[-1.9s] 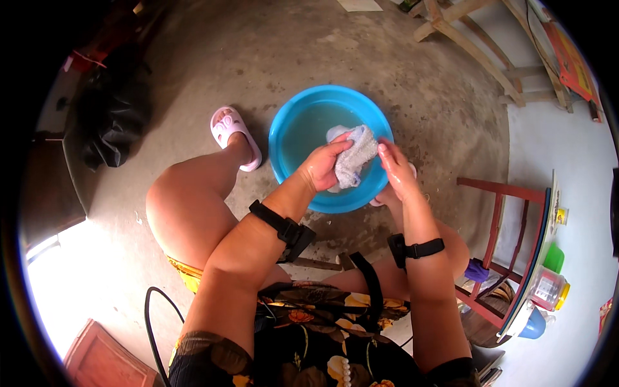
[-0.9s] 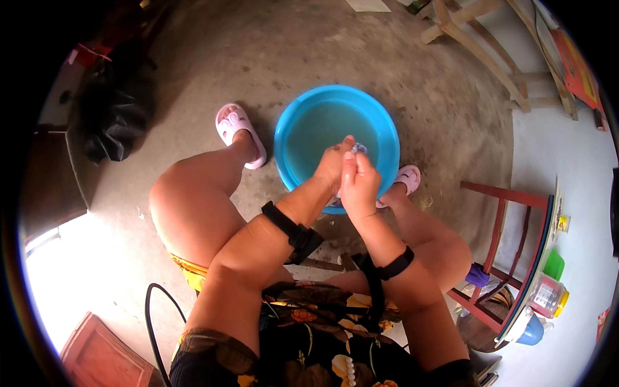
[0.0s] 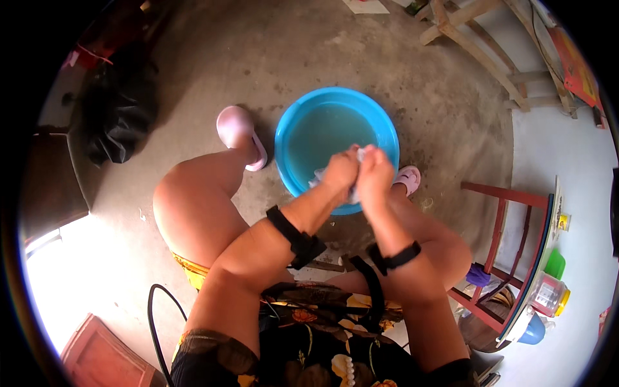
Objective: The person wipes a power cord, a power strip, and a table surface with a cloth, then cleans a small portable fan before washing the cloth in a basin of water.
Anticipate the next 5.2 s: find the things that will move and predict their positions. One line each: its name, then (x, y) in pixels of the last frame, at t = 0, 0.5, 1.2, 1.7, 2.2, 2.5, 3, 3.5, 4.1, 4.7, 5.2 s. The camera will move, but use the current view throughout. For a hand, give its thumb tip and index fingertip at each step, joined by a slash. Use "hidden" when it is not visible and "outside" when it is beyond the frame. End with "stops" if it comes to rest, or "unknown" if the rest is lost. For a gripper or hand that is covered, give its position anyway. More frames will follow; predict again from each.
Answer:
white cloth with blue floral print: (356, 166) (358, 159) (360, 169) (353, 154) (370, 171) (381, 159) (355, 149) (349, 151) (345, 149) (345, 152) (340, 148)
left hand: (357, 146)/(365, 159) (352, 148)/(359, 159) (361, 149)/(370, 162) (352, 138)/(357, 148) (363, 145)/(366, 156) (362, 134)/(371, 150) (350, 122)/(373, 130) (343, 119)/(351, 124) (352, 135)/(362, 154) (353, 143)/(358, 156) (346, 145)/(351, 155)
right hand: (368, 147)/(365, 156) (369, 139)/(363, 149) (378, 137)/(374, 150) (343, 153)/(346, 163) (400, 131)/(394, 144) (436, 121)/(427, 135) (380, 148)/(370, 155) (361, 153)/(364, 156) (363, 139)/(361, 150) (370, 136)/(365, 149) (353, 143)/(352, 157)

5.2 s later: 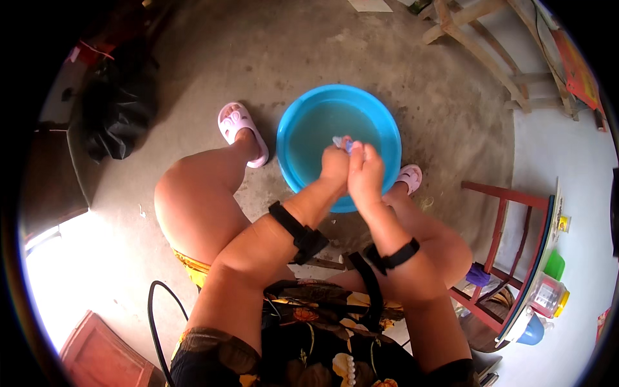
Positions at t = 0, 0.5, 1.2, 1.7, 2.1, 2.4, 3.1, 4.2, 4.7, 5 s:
white cloth with blue floral print: (344, 147) (365, 163) (374, 156) (358, 157) (333, 142) (339, 143) (338, 140) (360, 153) (340, 131) (342, 133)
left hand: (350, 144)/(355, 154) (354, 134)/(358, 148) (373, 148)/(377, 142) (358, 139)/(362, 158) (352, 135)/(361, 155) (351, 135)/(359, 157) (344, 133)/(355, 144) (365, 131)/(372, 148) (355, 128)/(366, 147) (352, 127)/(362, 145)
right hand: (357, 142)/(356, 156) (389, 139)/(381, 150) (398, 144)/(401, 133) (371, 145)/(369, 161) (349, 155)/(350, 166) (356, 147)/(356, 159) (352, 141)/(350, 150) (384, 126)/(381, 140) (355, 141)/(355, 153) (362, 137)/(359, 153)

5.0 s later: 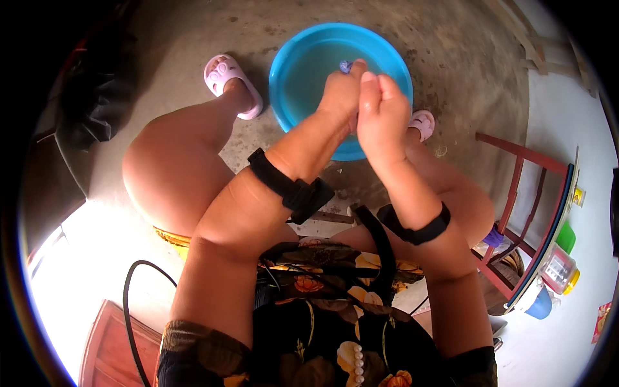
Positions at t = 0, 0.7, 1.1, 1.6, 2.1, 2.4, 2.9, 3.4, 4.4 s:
white cloth with blue floral print: (346, 70) (346, 78) (356, 91) (348, 79) (379, 98) (376, 99) (394, 102) (381, 97) (362, 99)
left hand: (359, 62)/(372, 84) (361, 66)/(372, 87) (379, 79)/(383, 93) (366, 68)/(368, 86) (369, 74)/(386, 88) (356, 59)/(391, 71) (350, 66)/(377, 90) (367, 72)/(381, 81) (362, 85)/(373, 98)
right hand: (371, 72)/(368, 91) (372, 77)/(369, 92) (397, 68)/(392, 85) (371, 80)/(367, 95) (418, 73)/(416, 73) (412, 88)/(385, 90) (433, 85)/(419, 76) (396, 98)/(392, 82) (369, 84)/(368, 91)

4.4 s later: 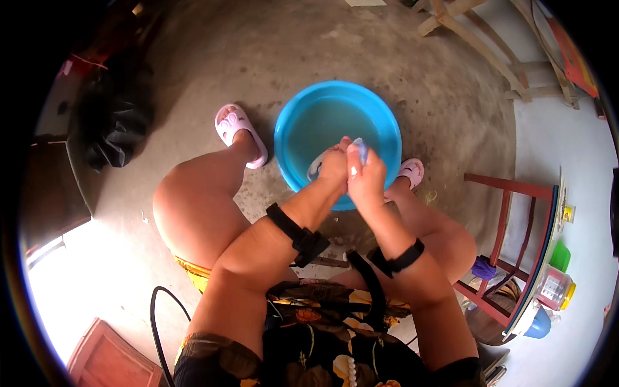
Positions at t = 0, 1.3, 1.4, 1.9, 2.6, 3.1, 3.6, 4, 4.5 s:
left hand: (353, 141)/(362, 152) (355, 146)/(366, 159) (365, 152)/(373, 166) (356, 146)/(366, 162) (360, 149)/(367, 165) (352, 144)/(363, 156) (366, 152)/(373, 167) (357, 146)/(365, 159) (340, 146)/(351, 157)
right hand: (358, 142)/(357, 147) (365, 140)/(364, 149) (376, 136)/(373, 146) (368, 138)/(365, 148) (378, 135)/(373, 147) (365, 139)/(360, 147) (383, 134)/(376, 146) (372, 134)/(367, 144) (362, 133)/(356, 143)

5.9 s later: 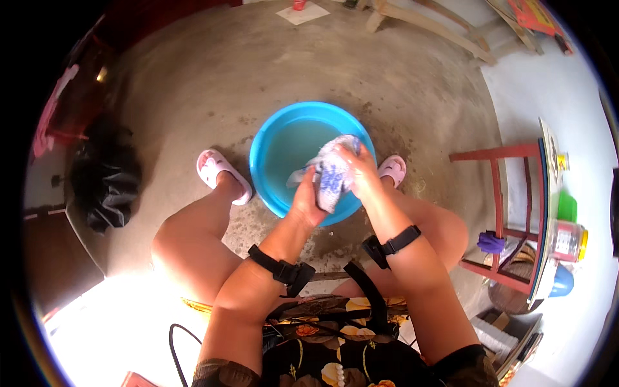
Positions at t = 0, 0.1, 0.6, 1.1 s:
left hand: (313, 164)/(331, 166) (313, 162)/(331, 162) (298, 153)/(316, 150) (320, 156)/(332, 160)
right hand: (340, 145)/(340, 141) (341, 146)/(343, 139) (351, 150)/(349, 141) (331, 150)/(333, 157)

